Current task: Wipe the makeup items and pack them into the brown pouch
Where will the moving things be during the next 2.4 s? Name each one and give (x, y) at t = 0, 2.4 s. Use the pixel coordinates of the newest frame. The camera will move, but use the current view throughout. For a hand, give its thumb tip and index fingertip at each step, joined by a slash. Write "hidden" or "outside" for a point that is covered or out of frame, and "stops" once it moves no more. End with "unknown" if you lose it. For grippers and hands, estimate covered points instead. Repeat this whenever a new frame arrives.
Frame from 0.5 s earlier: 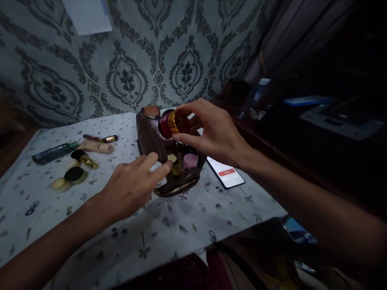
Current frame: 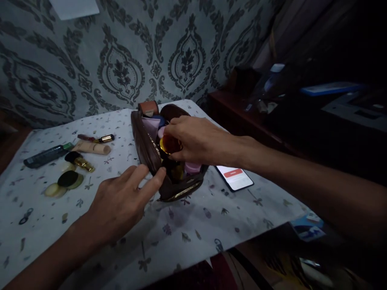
left hand: (132, 185)/(163, 171) (76, 181)/(71, 169)

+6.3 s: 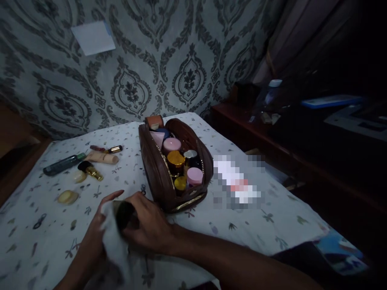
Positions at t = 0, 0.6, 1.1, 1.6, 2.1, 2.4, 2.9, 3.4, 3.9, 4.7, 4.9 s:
white wiping cloth: hidden (105, 239) (99, 252) (106, 251) (104, 235) (103, 227) (108, 234) (164, 199) (176, 220) (174, 222) (173, 223)
green jar with dark lid: (124, 214) (108, 222) (107, 232) (120, 229) (111, 214) (117, 212) (124, 227) (210, 179) (182, 154) (176, 169) (177, 172)
right hand: (120, 228)/(122, 210) (106, 235)/(109, 225) (106, 228)/(107, 231) (116, 236)/(101, 223) (107, 234)/(116, 205) (105, 235)/(117, 208) (112, 245)/(111, 222) (188, 202)/(193, 165) (174, 171)/(170, 145) (177, 183)/(172, 173) (182, 180)/(173, 173)

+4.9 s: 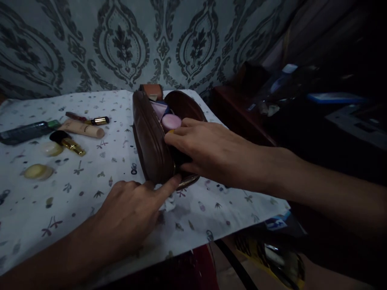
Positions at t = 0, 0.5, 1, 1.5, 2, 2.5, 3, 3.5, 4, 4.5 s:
white wiping cloth: (168, 204) (162, 202) (163, 201) (164, 200) (166, 198) (142, 207) (122, 201) (104, 196) (87, 192) (84, 205)
small round cream jar: (53, 149) (53, 149) (53, 149) (53, 149) (53, 149) (53, 149) (75, 159) (96, 168) (114, 176) (113, 171)
left hand: (147, 203)/(175, 178) (144, 204)/(173, 178) (139, 203)/(172, 178) (127, 195)/(175, 174) (144, 187)/(176, 175) (131, 191)/(146, 183) (46, 148)/(49, 145) (52, 148)/(46, 146) (89, 185)/(91, 180) (81, 172)/(88, 174)
right hand: (183, 162)/(174, 153) (179, 164)/(183, 162) (177, 165)/(181, 160) (187, 159)/(198, 162) (185, 163)/(201, 166) (177, 155)/(182, 161) (172, 148)/(176, 154) (90, 216)/(85, 218) (86, 193)/(94, 192) (80, 196)/(92, 178)

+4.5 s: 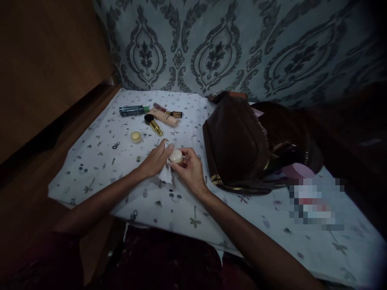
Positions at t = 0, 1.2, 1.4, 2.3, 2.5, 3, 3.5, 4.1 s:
white wiping cloth: (166, 170) hidden hidden (200, 163) (186, 189) (194, 188) (190, 198) (189, 200)
tan jar with black lid: (149, 118) (152, 118) (142, 106) (182, 177) (180, 173) (188, 168) (185, 174) (184, 173)
left hand: (174, 145)/(172, 149) (155, 120)/(155, 115) (157, 109)/(150, 102) (206, 160)/(200, 154) (203, 148)/(190, 148) (196, 167)/(195, 152) (198, 155)/(194, 154) (200, 167)/(196, 167)
right hand: (170, 162)/(176, 153) (174, 164)/(175, 153) (173, 163)/(177, 148) (180, 183)/(189, 173) (184, 182)/(193, 162) (190, 174)/(195, 159) (184, 183)/(188, 161) (183, 181)/(187, 160)

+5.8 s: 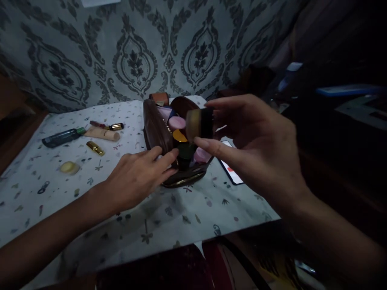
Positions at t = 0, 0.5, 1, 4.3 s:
tan jar with black lid: (200, 124) (181, 140) (211, 108) hidden
left hand: (173, 169)/(178, 151) (165, 167)/(172, 155) (183, 133)/(179, 134) (178, 148)/(172, 144)
right hand: (194, 139)/(204, 109) (176, 150)/(179, 136) (207, 123)/(212, 102) (196, 166)/(193, 158)

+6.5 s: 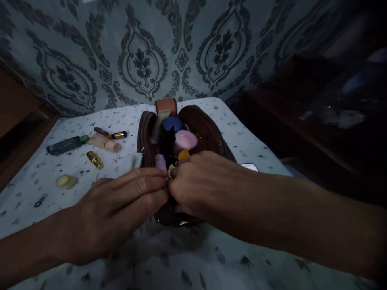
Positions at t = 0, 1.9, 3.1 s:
white wiping cloth: (137, 161) (154, 156) (121, 131)
pale pink cosmetic tube: (161, 164) hidden (161, 140)
left hand: (150, 197)/(168, 197) (167, 141)/(170, 144) (148, 138)/(161, 134)
right hand: (183, 195)/(184, 206) (175, 167)/(176, 173) (165, 135)/(161, 136)

